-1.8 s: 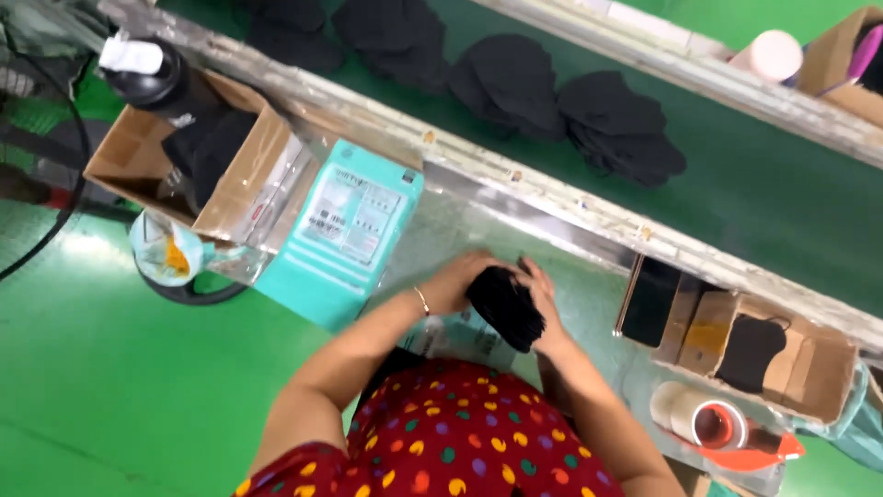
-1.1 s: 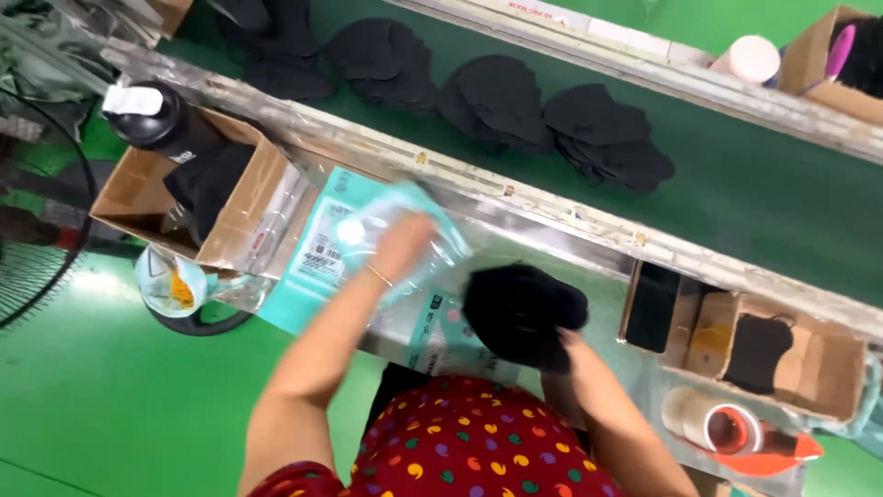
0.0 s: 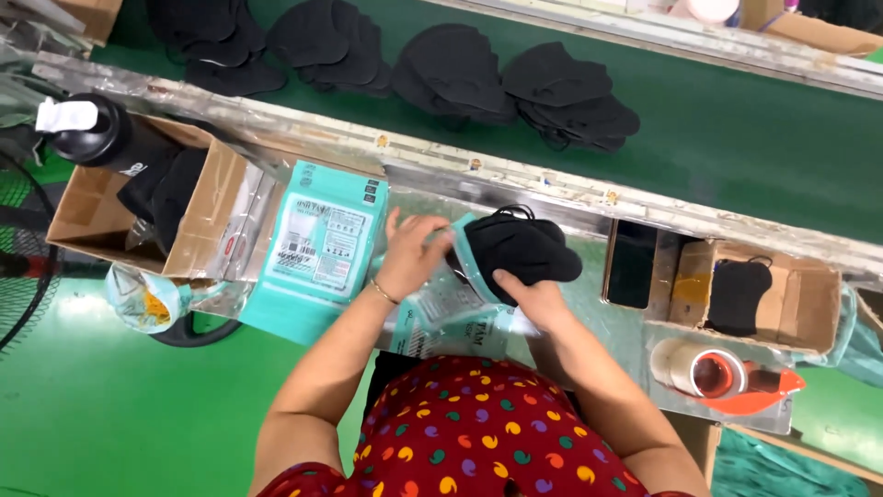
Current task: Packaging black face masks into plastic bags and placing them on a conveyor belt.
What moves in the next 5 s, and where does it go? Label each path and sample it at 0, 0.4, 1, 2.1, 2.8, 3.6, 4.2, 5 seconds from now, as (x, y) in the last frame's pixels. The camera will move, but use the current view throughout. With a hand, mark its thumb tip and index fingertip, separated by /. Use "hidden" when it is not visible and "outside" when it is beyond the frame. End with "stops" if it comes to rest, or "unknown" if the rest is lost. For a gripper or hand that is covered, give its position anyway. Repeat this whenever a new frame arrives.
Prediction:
stack of black masks: (519, 253) (508, 259) (468, 304) (717, 146) hidden hidden hidden hidden
stack of black masks: (568, 97) (568, 97) (568, 97) (568, 97) (605, 113) (492, 268) (475, 274) (505, 262)
teal plastic bag: (453, 280) (465, 285) (452, 294) (712, 140) hidden hidden hidden hidden
teal plastic bag: (320, 246) (320, 246) (320, 246) (320, 246) (320, 246) (320, 246) (320, 246) (341, 236)
left hand: (454, 242)/(447, 228) (457, 247)/(457, 233) (488, 250)/(487, 253) (456, 238)/(452, 216) (474, 264)/(477, 232) (469, 285)/(471, 222) (464, 272)/(468, 221) (389, 233)/(381, 228)
right hand: (496, 277)/(499, 251) (497, 286)/(497, 271) (480, 302)/(475, 289) (706, 195)/(704, 186) (631, 154)/(638, 135) (508, 261)/(513, 234) (490, 273)/(496, 239) (505, 288)/(503, 267)

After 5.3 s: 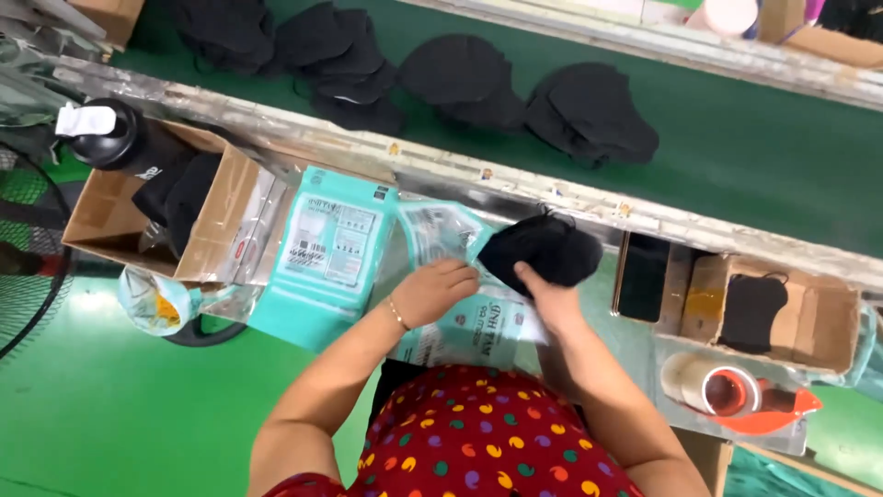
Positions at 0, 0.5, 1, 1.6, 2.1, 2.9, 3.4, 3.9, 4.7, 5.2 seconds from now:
stack of black masks: (541, 253) (507, 259) (472, 295) (494, 293) (508, 311) outside stops
stack of black masks: (590, 113) (590, 113) (590, 113) (590, 113) (590, 113) (692, 122) (498, 225) (493, 264) (492, 279) (491, 262)
teal plastic bag: (444, 246) (472, 293) (474, 288) (487, 292) (510, 308) outside stops
left hand: (462, 293)/(475, 283) (466, 239)/(462, 241) (469, 240)/(459, 244) (489, 278)/(481, 268) (492, 295)/(491, 289) (472, 290)/(472, 271) (484, 276)/(505, 254) (461, 282)/(470, 230) (449, 276)/(464, 242) (331, 196)/(319, 188)
right hand: (514, 267)/(518, 251) (516, 282)/(510, 267) (598, 256)/(656, 227) (522, 313)/(525, 266) (506, 301)/(506, 290) (674, 176)/(705, 127) (551, 252)/(544, 222) (487, 302)/(525, 227) (492, 284)/(485, 255) (492, 283)/(489, 256)

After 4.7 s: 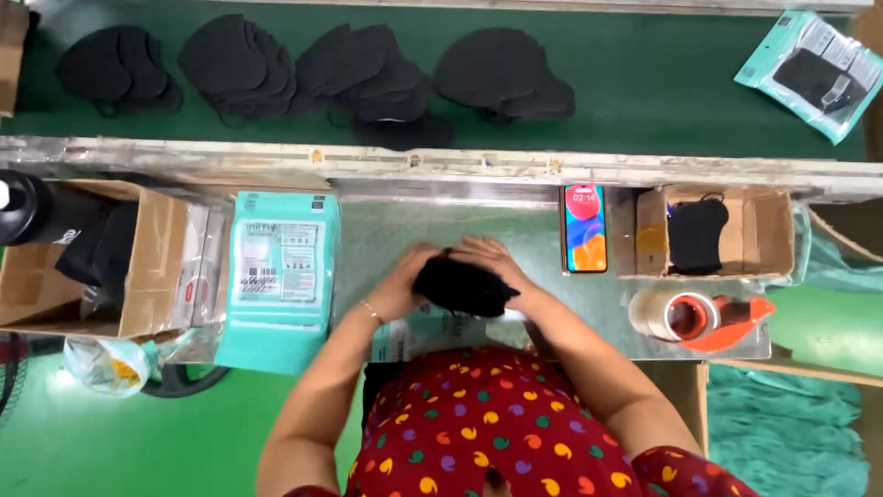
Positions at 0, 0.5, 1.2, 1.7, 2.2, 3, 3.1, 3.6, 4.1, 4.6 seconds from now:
stack of black masks: (464, 284) (458, 268) (458, 280) (490, 234) (468, 277) (469, 305) (468, 309) (650, 167) (779, 68) (779, 68)
stack of black masks: (502, 75) (502, 75) (502, 75) (502, 75) (502, 75) (502, 75) (502, 75) (502, 75) (614, 15) (535, 195)
teal plastic bag: (277, 272) (282, 281) (275, 284) (398, 259) (429, 306) (466, 303) (466, 306) (643, 168) (776, 55) (776, 55)
left hand: (424, 288)/(431, 253) (293, 233)/(279, 228) (287, 239)/(274, 233) (422, 297)/(434, 282) (430, 259)/(428, 259) (477, 267)/(473, 260) (480, 266)/(476, 259) (524, 131)/(520, 107) (622, 79)/(623, 57) (513, 255)/(521, 192)
right hand: (467, 288)/(455, 261) (468, 287)/(459, 261) (473, 289)/(466, 267) (472, 264)/(474, 246) (466, 303)/(453, 277) (485, 269)/(485, 266) (490, 269)/(490, 264) (640, 204)/(632, 200) (630, 200)/(623, 192) (546, 261)/(561, 219)

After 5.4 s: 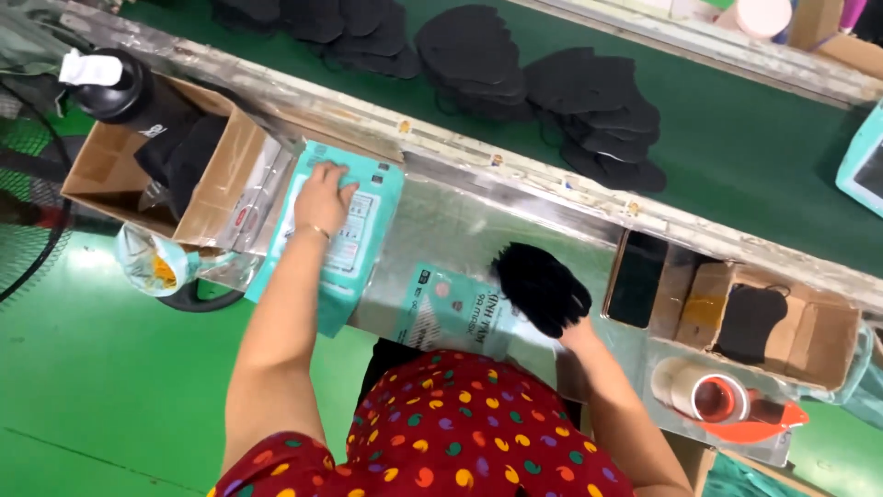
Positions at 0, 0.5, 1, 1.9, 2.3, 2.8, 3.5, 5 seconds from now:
stack of black masks: (542, 287) (556, 279) (559, 277) (517, 326) (784, 269) outside stops
stack of black masks: (593, 101) (593, 101) (593, 101) (593, 101) (593, 101) (593, 101) (606, 272) (544, 272)
single black mask: (617, 171) (617, 171) (617, 171) (617, 171) (617, 171) (651, 304) hidden hidden
teal plastic bag: (331, 232) (468, 236) (496, 295) (522, 325) (793, 251) outside stops
teal plastic bag: hidden (332, 232) (332, 232) (332, 232) (332, 232) (332, 232) (332, 232) (430, 225)
left hand: (357, 186)/(353, 173) (474, 270)/(489, 261) (507, 259)/(504, 234) (538, 286)/(536, 278) (577, 181)/(586, 165) (633, 278)/(643, 264) (578, 271)/(595, 243) (464, 247)/(468, 240)
right hand: (531, 302)/(530, 281) (524, 306)/(527, 289) (538, 299)/(541, 279) (537, 295)/(536, 292) (710, 306)/(695, 291) (637, 298)/(659, 282) (595, 282)/(675, 257) (523, 296)/(529, 272)

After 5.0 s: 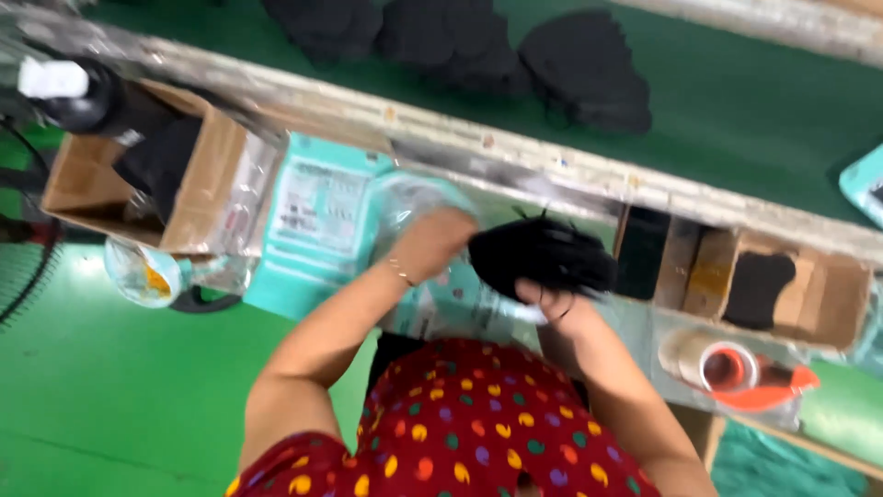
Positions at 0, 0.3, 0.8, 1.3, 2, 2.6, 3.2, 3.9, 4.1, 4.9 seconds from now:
stack of black masks: (541, 257) (557, 262) (513, 289) (493, 308) (526, 281) (766, 163) stops
stack of black masks: (586, 70) (586, 70) (586, 70) (586, 70) (586, 70) (643, 200) (512, 291) (535, 280) (528, 272) (517, 263)
teal plastic bag: (418, 221) (463, 251) (476, 280) (496, 305) (531, 280) (763, 147) stops
teal plastic bag: (317, 217) (317, 217) (317, 217) (317, 217) (317, 217) (317, 217) (317, 217) (331, 223) (418, 222) (473, 284)
left hand: (457, 240)/(461, 232) (496, 280)/(512, 269) (519, 256)/(522, 258) (530, 274)/(519, 265) (544, 250)/(540, 236) (583, 198)/(607, 183) (490, 284)/(493, 237) (370, 193)/(365, 188) (443, 249)/(456, 239) (482, 241)/(482, 241)
right hand: (522, 283)/(526, 258) (520, 279)/(521, 260) (506, 307)/(498, 288) (539, 290)/(545, 265) (566, 279)/(570, 281) (612, 260)/(672, 237) (516, 306)/(523, 269) (550, 283)/(550, 267) (519, 296)/(520, 281) (512, 295)/(506, 280)

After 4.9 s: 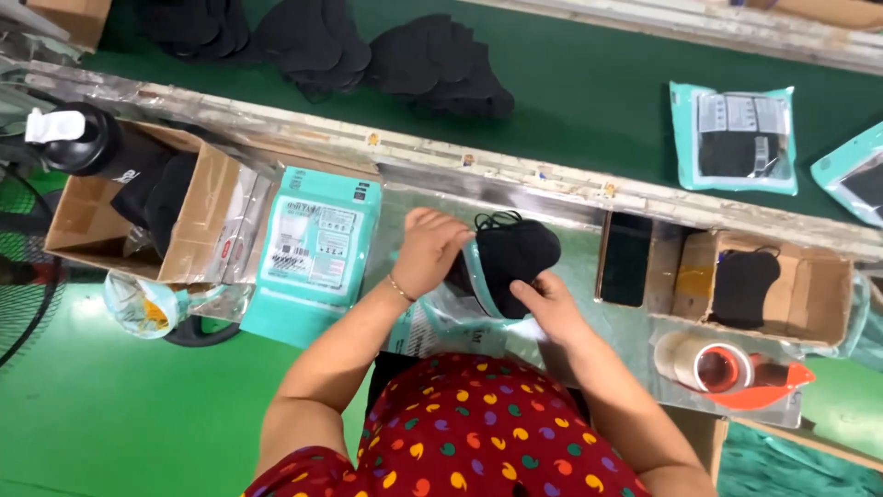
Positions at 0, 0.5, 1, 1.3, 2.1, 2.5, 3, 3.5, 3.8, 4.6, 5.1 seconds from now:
stack of black masks: (508, 262) (483, 279) (480, 299) (533, 240) (767, 101) stops
stack of black masks: (437, 65) (437, 65) (437, 65) (437, 65) (612, 243) (544, 242) (518, 281) (520, 267) (514, 273) (542, 261) (495, 273)
teal plastic bag: (462, 283) (488, 275) (483, 295) (551, 241) (772, 85) stops
teal plastic bag: (313, 251) (313, 251) (313, 251) (313, 251) (313, 251) (313, 251) (313, 251) (320, 243) (399, 237) (446, 251) (455, 289)
left hand: (473, 242)/(473, 242) (502, 245)/(494, 239) (510, 271)/(505, 265) (518, 200)/(518, 179) (554, 273)/(582, 236) (515, 274)/(524, 213) (460, 267)/(483, 246) (345, 204)/(333, 195) (428, 257)/(436, 245) (481, 270)/(493, 247) (476, 235)/(473, 237)
right hand: (506, 295)/(499, 281) (522, 281)/(526, 265) (516, 274)/(516, 267) (588, 255)/(586, 251) (570, 277)/(581, 239) (534, 277)/(591, 224) (532, 281)/(542, 243) (536, 282)/(533, 257) (503, 294)/(508, 260) (502, 286)/(504, 265) (504, 294)/(497, 285)

